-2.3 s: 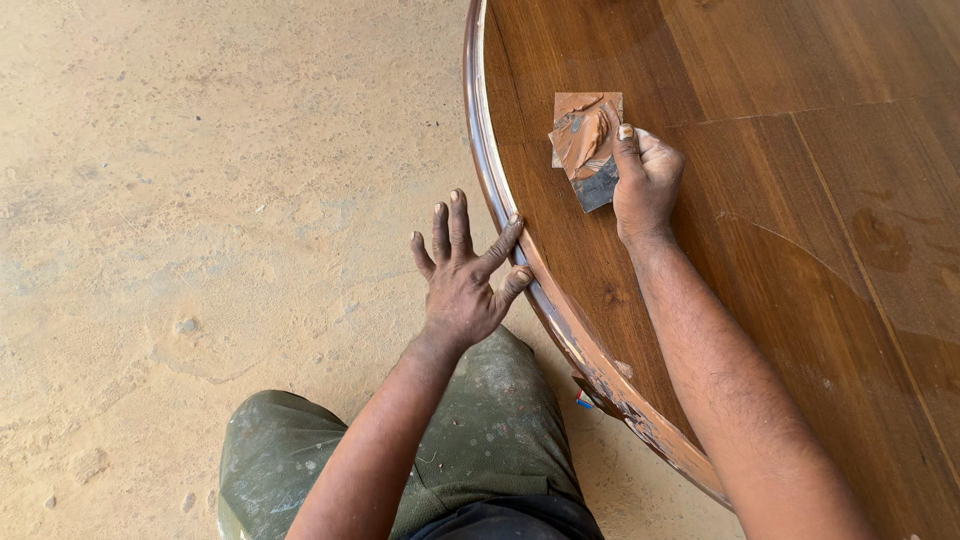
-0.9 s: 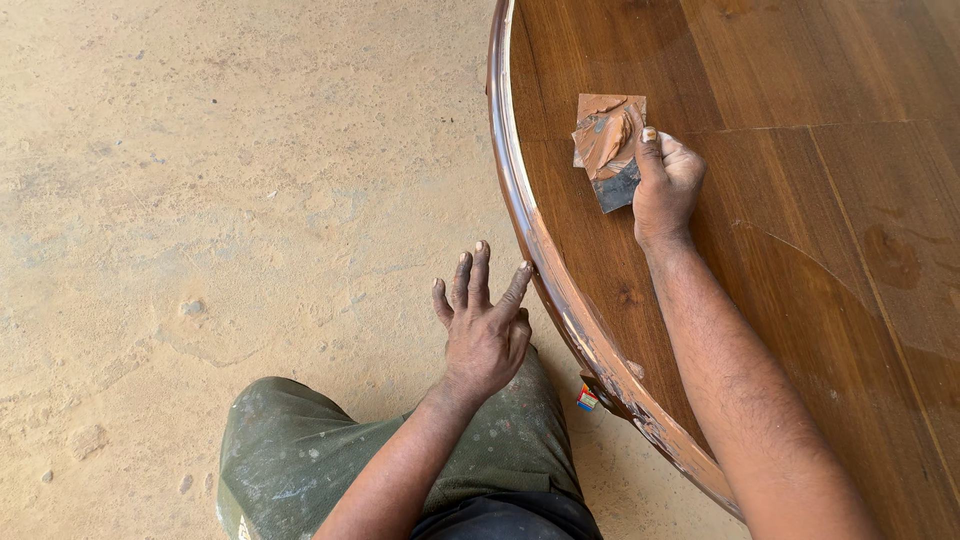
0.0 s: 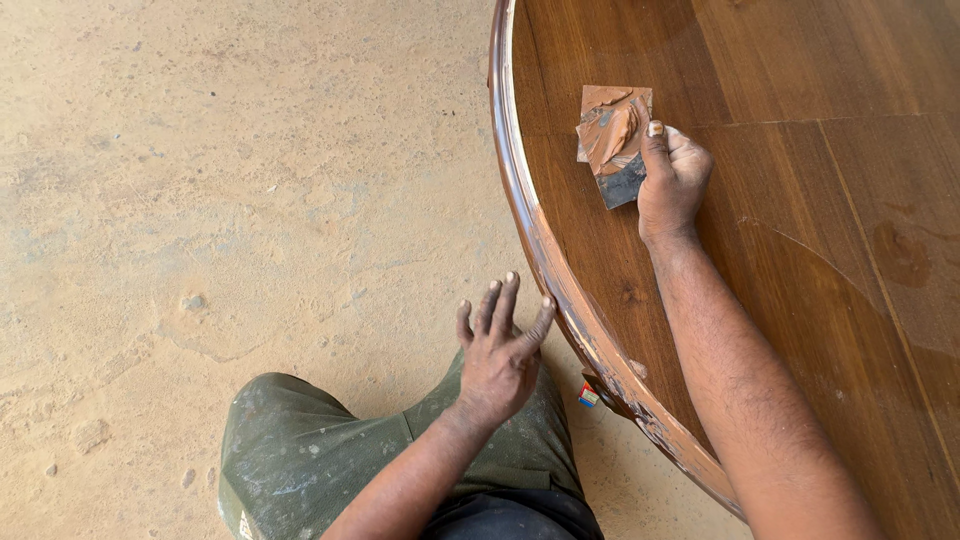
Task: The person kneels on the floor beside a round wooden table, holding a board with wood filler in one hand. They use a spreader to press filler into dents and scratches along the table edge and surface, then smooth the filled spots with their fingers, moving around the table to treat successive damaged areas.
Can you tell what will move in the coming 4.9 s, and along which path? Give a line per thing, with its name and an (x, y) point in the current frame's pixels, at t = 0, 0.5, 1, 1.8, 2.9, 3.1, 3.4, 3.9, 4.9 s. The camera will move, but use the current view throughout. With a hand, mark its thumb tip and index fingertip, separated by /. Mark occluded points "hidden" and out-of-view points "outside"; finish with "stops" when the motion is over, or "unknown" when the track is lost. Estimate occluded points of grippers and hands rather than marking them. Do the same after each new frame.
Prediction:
metal scraper plates with brown wood filler: (615, 143) (618, 140) (619, 139) (620, 138) (618, 139) (620, 141) (618, 142) (618, 143) (560, 354)
left hand: (524, 343)/(552, 303) (551, 340)/(557, 293) (540, 330)/(545, 280) (523, 347)/(547, 310) (556, 390)/(612, 371) (521, 359)/(583, 333) (556, 397)/(605, 361) (554, 360)/(585, 314) (534, 438)/(508, 349)
right hand: (655, 125)/(633, 132) (658, 123)/(638, 124) (660, 123)/(638, 125) (661, 123)/(640, 125) (660, 122)/(637, 127) (660, 125)/(639, 127) (659, 124)/(636, 127) (659, 127)/(636, 132) (600, 338)/(582, 351)

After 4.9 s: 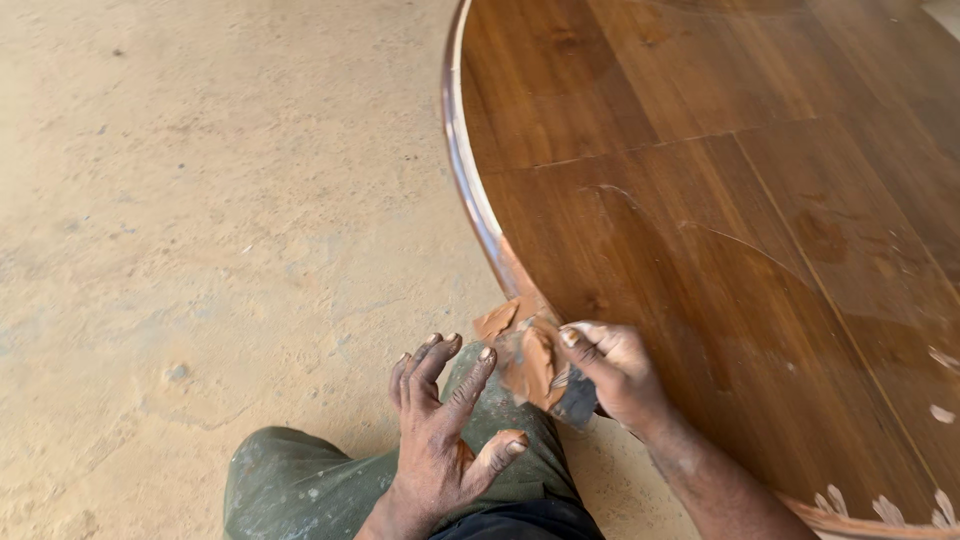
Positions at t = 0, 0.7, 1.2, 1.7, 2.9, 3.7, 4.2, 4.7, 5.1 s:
metal scraper plates with brown wood filler: (537, 361) (512, 442) (479, 450) (562, 414) (695, 210) stops
left hand: (522, 440)/(487, 362) (451, 443)/(466, 427) (444, 483)/(455, 438) (472, 473)/(459, 449) (498, 375)/(532, 353) (472, 344)/(503, 334) (453, 324)/(485, 298) (451, 314)/(480, 297) (421, 268)/(452, 246)
right hand: (570, 341)/(556, 356) (534, 416)/(519, 429) (510, 432)/(494, 447) (603, 407)/(583, 413) (729, 199)/(706, 209) stops

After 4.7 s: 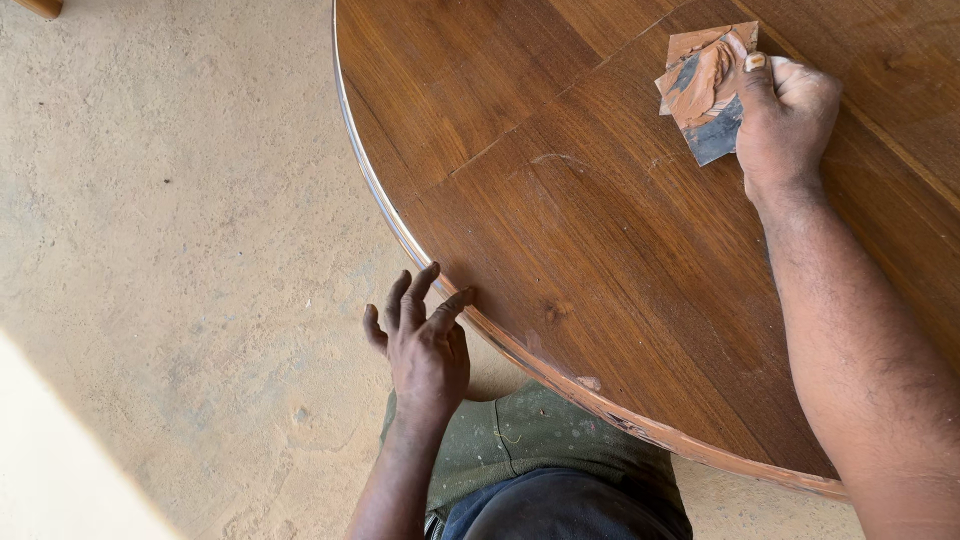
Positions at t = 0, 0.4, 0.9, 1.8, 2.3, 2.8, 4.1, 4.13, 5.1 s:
left hand: (448, 329)/(470, 301) (410, 290)/(429, 257) (416, 291)/(436, 261) (380, 243)/(404, 215) (383, 245)/(414, 231) (447, 259)/(468, 235) (488, 253)/(501, 218) (489, 251)/(502, 215) (501, 260)/(530, 261)

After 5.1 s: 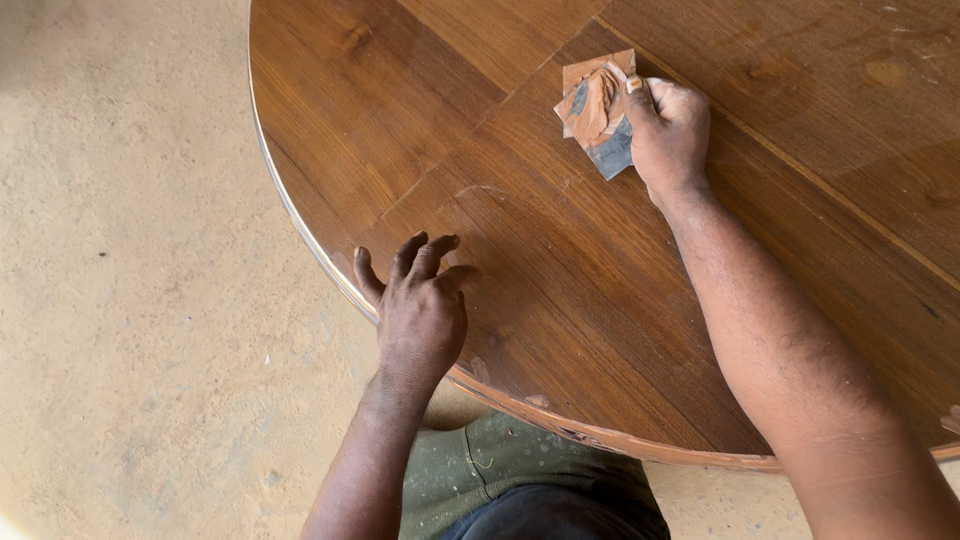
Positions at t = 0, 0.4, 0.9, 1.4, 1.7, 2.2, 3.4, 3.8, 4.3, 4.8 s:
left hand: (445, 286)/(473, 282) (536, 344)/(559, 307) (545, 391)/(571, 356) (522, 408)/(549, 383) (544, 445)/(561, 400) (529, 426)/(553, 401) (405, 335)/(420, 293) (411, 328)/(436, 310) (422, 336)/(444, 322) (423, 325)/(440, 315)

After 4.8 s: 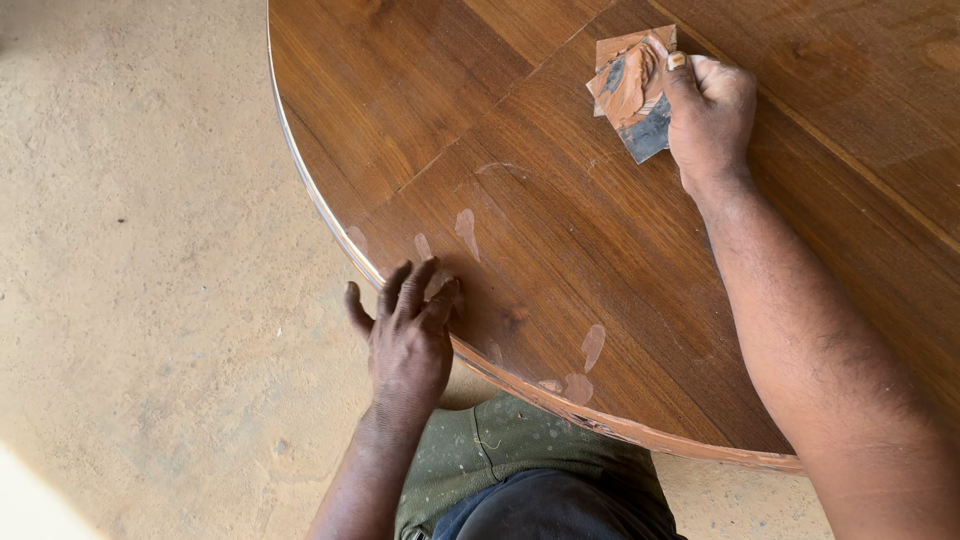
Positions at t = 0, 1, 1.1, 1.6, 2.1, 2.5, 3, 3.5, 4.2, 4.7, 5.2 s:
metal scraper plates with brown wood filler: (633, 90) (635, 89) (637, 88) (636, 88) (637, 87) (603, 105) (510, 228) (576, 138) (865, 33) (869, 32) (877, 32)
left hand: (435, 306)/(453, 296) (331, 233)/(366, 212) (337, 236)/(377, 218) (318, 262)/(351, 233) (329, 248)/(355, 220) (369, 282)/(388, 261) (531, 296)/(491, 227) (499, 290)/(471, 266) (568, 77)/(501, 32) (642, 74)/(590, 11) (577, 5)/outside
right hand: (677, 54)/(655, 75) (672, 54)/(652, 74) (674, 53)/(654, 72) (675, 51)/(656, 73) (673, 52)/(652, 69) (637, 73)/(621, 82) (516, 201)/(508, 214) (604, 104)/(586, 114) (934, 3)/(901, 15) (936, 6)/(910, 9) (945, 9)/(917, 16)

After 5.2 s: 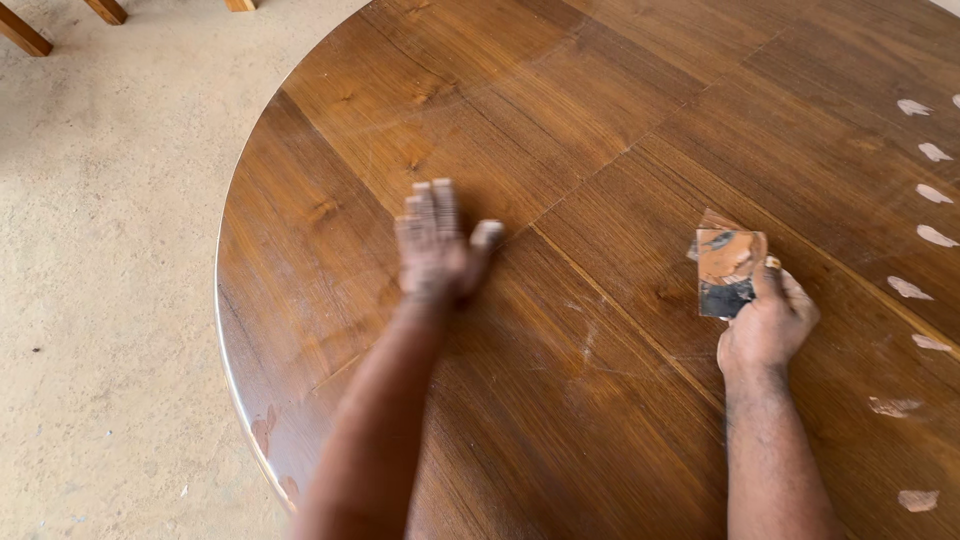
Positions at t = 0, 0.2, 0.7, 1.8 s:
metal scraper plates with brown wood filler: (729, 266) (778, 268) (758, 269) (756, 269)
left hand: (494, 222)/(439, 183) (715, 272)/(661, 209) (498, 270)/(522, 246) (461, 258)/(492, 248)
right hand: (772, 259)/(754, 259) (824, 262)/(798, 265) (801, 265)/(778, 267) (792, 266)/(775, 264)

